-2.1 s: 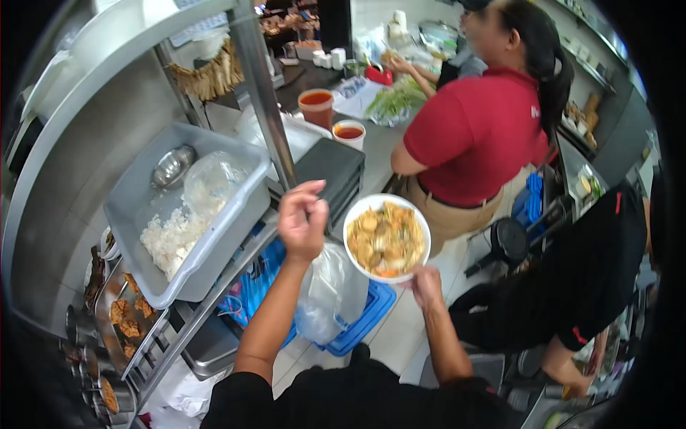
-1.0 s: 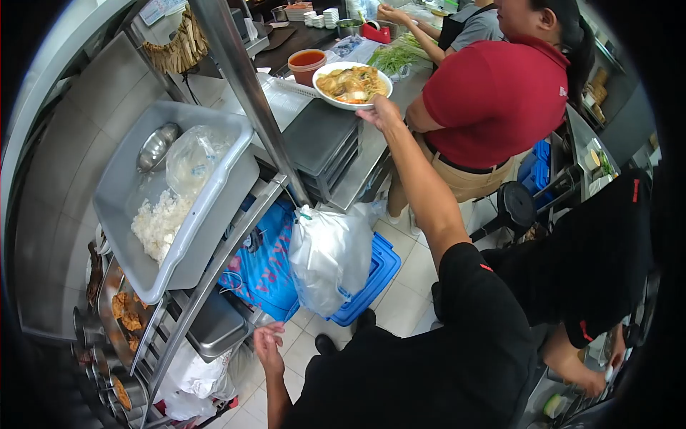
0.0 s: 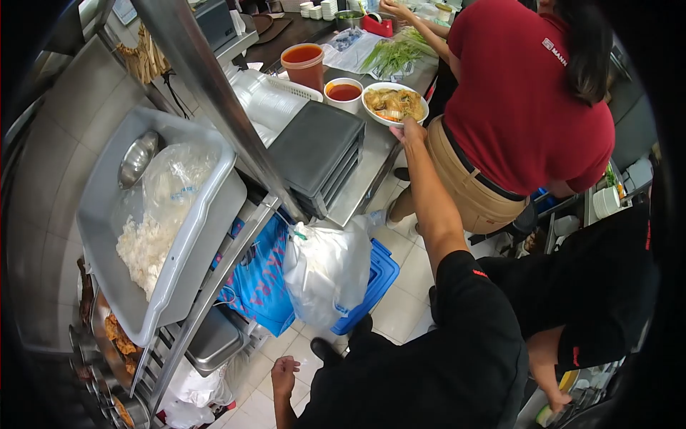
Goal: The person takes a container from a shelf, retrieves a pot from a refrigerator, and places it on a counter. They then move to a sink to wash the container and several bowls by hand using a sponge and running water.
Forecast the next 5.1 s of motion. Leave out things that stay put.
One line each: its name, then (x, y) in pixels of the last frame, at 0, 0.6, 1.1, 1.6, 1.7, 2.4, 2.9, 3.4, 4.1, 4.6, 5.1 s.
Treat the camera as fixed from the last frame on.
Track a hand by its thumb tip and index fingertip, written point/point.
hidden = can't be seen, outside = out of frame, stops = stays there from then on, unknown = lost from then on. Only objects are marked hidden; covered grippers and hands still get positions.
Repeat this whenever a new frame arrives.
left hand: (290, 361)/(293, 360) (300, 357)/(301, 356) (338, 345)/(338, 339) outside unknown
right hand: (404, 119)/(405, 121) (408, 115)/(403, 115) (445, 323)/(444, 315) unknown

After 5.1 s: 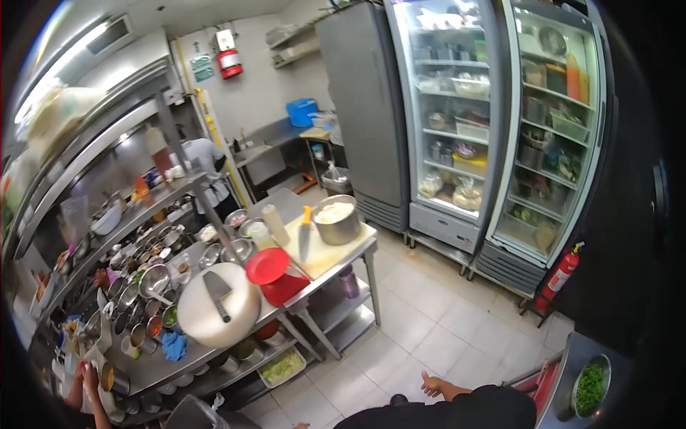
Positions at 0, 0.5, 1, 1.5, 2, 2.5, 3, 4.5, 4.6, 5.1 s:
grey refrigerator door: (364, 113) (364, 113) (364, 113) (364, 113) (378, 111) (366, 99) (365, 103) (316, 141) stops

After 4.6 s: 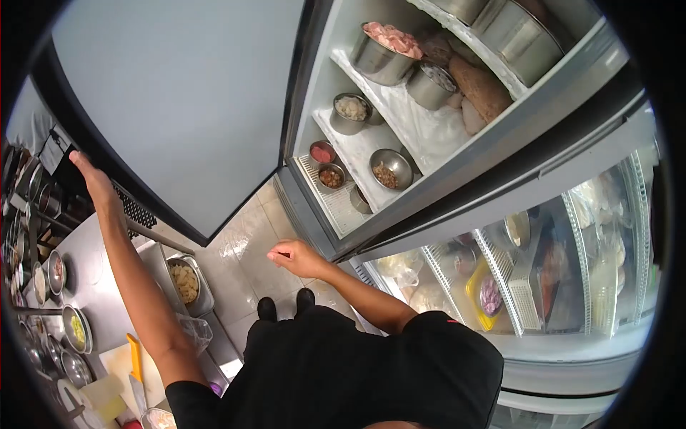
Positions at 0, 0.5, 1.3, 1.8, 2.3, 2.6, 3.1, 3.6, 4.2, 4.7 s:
grey refrigerator door: (177, 105) (193, 88) stops
steel pot of white marinated slices: (161, 420) (161, 420) (187, 428) (214, 323) (333, 123) (409, 103) (439, 112) stops
left hand: (73, 155)/(82, 145) (132, 302)/(106, 276) (237, 428)/(230, 410) (236, 362)/(237, 341) (292, 154)/(304, 149) (360, 96)/(374, 117) (400, 93)/(383, 122) (346, 131)/(339, 143) (151, 123)/(153, 134) (143, 62)/(153, 62)
right hand: (271, 257)/(275, 259) (228, 254)/(225, 255) (187, 416)/(185, 411) (250, 310)/(253, 303) (372, 147)/(384, 154) (434, 111)/(438, 125) (433, 107)/(444, 117) (415, 122)/(423, 129) (307, 200)/(317, 208) (347, 287)/(354, 296)

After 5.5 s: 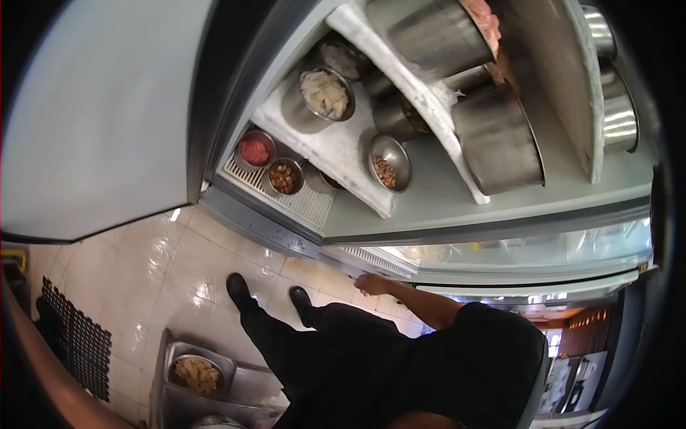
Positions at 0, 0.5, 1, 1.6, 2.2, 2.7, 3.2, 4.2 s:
grey refrigerator door: (102, 123) (154, 361) outside (414, 212) (460, 82) (460, 82) (460, 82) hidden
right hand: (353, 284)/(360, 289) (338, 275)/(343, 279) (362, 288)/(358, 287) (353, 334)/(347, 304) (361, 258)/(353, 257) (344, 263)/(349, 264) (168, 217)/(173, 217) unknown

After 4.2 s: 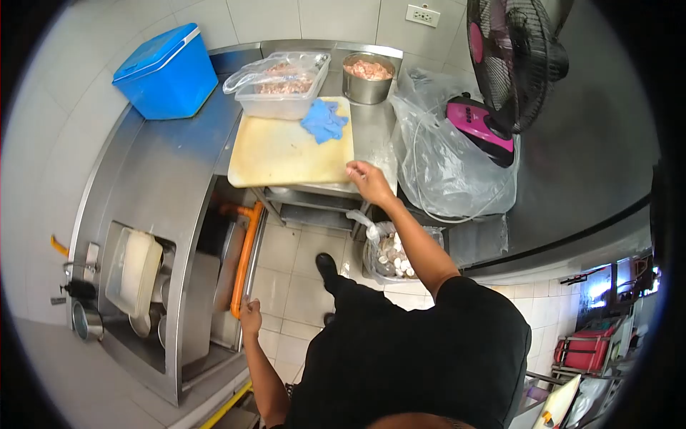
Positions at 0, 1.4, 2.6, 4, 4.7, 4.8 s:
left hand: (257, 303)/(250, 298) (247, 168)/(246, 165) (265, 92)/(267, 99) (230, 141)/(233, 143) (197, 177)/(197, 178) (184, 198)/(184, 199)
right hand: (348, 171)/(349, 167) (377, 76)/(378, 82) (370, 88)/(371, 93) (384, 76)/(385, 71) (337, 46)/(338, 49) (330, 41)/(334, 46)

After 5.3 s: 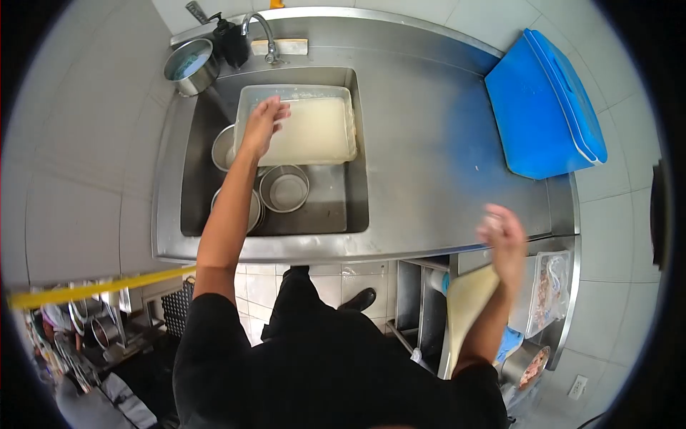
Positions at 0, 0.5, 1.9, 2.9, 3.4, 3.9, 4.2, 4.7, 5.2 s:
steel container with sponges: (192, 65) (192, 65) (192, 65) (219, 84) (261, 94) (263, 106) (265, 106) (270, 108) (265, 101)
left hand: (276, 100)/(282, 101) (259, 43)/(273, 46) (240, 87)/(247, 91) (198, 165)/(203, 162) (235, 155)/(238, 149) (226, 168)/(232, 170) (197, 154)/(199, 162) (198, 94)/(193, 85) (183, 86)/(184, 88)
right hand: (492, 221)/(491, 207) (289, 100)/(288, 102) (252, 91)/(249, 90) (236, 77)/(237, 74) (281, 92)/(284, 89) (284, 105)/(287, 103) (287, 107)/(291, 105) (293, 113)/(301, 109) (287, 110)/(294, 105)

